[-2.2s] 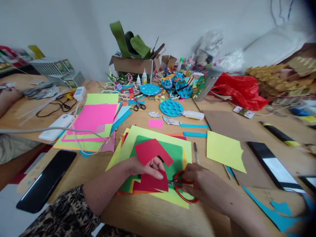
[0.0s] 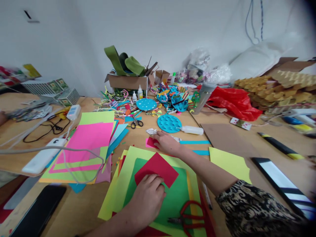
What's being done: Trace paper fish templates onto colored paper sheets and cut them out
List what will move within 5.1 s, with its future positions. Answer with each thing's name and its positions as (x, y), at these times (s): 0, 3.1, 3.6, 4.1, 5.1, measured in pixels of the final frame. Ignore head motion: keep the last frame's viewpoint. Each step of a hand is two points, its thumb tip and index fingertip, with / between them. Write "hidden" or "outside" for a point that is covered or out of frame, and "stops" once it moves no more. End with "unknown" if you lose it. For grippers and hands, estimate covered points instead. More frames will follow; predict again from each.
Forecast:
green knitted panda bag: (124, 64) (149, 151) (140, 144) (135, 106) (130, 72)
left hand: (164, 192)/(166, 191) (115, 174)/(109, 186) (143, 179)/(139, 160) (149, 172)/(151, 162) (149, 171)/(151, 169)

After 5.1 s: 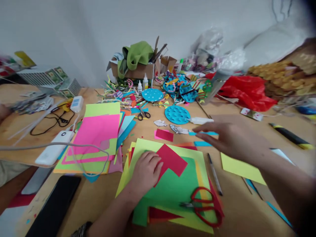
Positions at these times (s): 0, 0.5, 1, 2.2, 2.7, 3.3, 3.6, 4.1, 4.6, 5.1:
L-shaped red paper sheet: (169, 159) (169, 159) (166, 159) (166, 158) (166, 158) (167, 157) (165, 154) (114, 126) (102, 135) (88, 144)
blue paper disc with white dots: (153, 95) (153, 95) (153, 95) (153, 95) (153, 95) (153, 95) (153, 95) (153, 95) (152, 94) (111, 132)
left hand: (160, 162)/(162, 160) (160, 167)/(157, 152) (160, 167)/(156, 151) (161, 170)/(156, 160) (158, 168)/(160, 173) (159, 164)/(155, 151) (153, 157)/(150, 144) (111, 138)/(100, 129) unknown
right hand: (197, 133)/(195, 134) (191, 166)/(196, 163) (177, 166)/(180, 162) (177, 165)/(179, 159) (177, 165)/(180, 158) (181, 161)/(183, 162) (181, 161)/(184, 157) (167, 120)/(165, 121) (144, 106)/(147, 102) (132, 141)/(133, 138)

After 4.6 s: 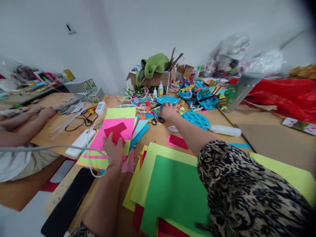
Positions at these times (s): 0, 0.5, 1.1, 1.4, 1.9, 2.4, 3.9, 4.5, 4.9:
red-handled scissors: (203, 227) (203, 227) outside outside outside hidden hidden hidden hidden
L-shaped red paper sheet: (118, 135) (106, 142) stops
blue paper disc with white dots: (167, 100) (126, 133) (122, 134) stops
white paper fish template: (200, 139) (200, 139) (200, 139) (200, 139) (200, 139) (200, 139) (205, 187) (192, 184) (194, 190)
right hand: (159, 111)/(161, 108) (145, 144)/(146, 141) outside/(228, 234) (244, 236)/outside outside (286, 217)/(281, 216) (212, 175)/(205, 174) (198, 192)/(195, 193) (204, 191)/(197, 189)

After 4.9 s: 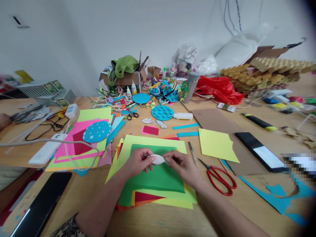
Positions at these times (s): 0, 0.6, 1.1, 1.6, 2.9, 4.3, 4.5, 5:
white paper fish template: (157, 159) (161, 158) (164, 162) (164, 162) (163, 155) (166, 154) stops
white paper fish template: hidden hidden (165, 137) (164, 128) stops
left hand: (158, 158)/(154, 160) (156, 158)/(158, 156) (157, 167)/(160, 164) (156, 167)/(160, 164) (160, 173)/(163, 160) (170, 170)/(166, 159) stops
right hand: (165, 158)/(162, 160) (167, 155)/(167, 156) (170, 142)/(163, 139) (172, 130)/(166, 129) (171, 155)/(171, 155) (175, 158)/(172, 152) (180, 152)/(179, 151) (210, 162)/(217, 166)

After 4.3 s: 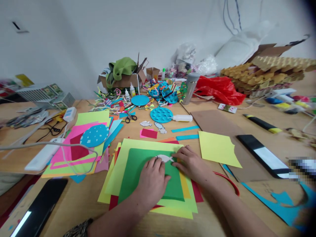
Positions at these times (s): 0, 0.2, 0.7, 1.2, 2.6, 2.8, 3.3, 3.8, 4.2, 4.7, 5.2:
gray pen with black tip: (196, 159) (196, 159) (196, 159) (196, 159) (184, 157) (182, 158) (189, 152) (193, 150) (196, 148) (188, 136) (193, 136)
right hand: (173, 163)/(171, 157) (179, 157)/(178, 155) (210, 167)/(218, 171) (194, 155)/(198, 159) (181, 150)/(183, 157) (181, 150)/(182, 157) (189, 144)/(189, 151) (192, 142)/(191, 150) (193, 138)/(192, 135) (183, 134)/(184, 132) (185, 135)/(184, 135)

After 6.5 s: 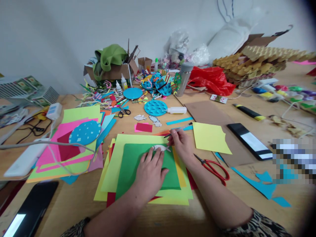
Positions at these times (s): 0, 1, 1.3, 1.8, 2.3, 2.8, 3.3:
gray pen with black tip: (178, 132) (180, 132) (181, 131) (188, 129) (184, 130) (166, 135) (161, 137)
right hand: (173, 129)/(170, 134) (176, 128)/(173, 133) (174, 129)/(172, 134) (180, 128)/(176, 131) (176, 129)/(173, 132) (160, 136)/(160, 142) (157, 139)/(156, 143)

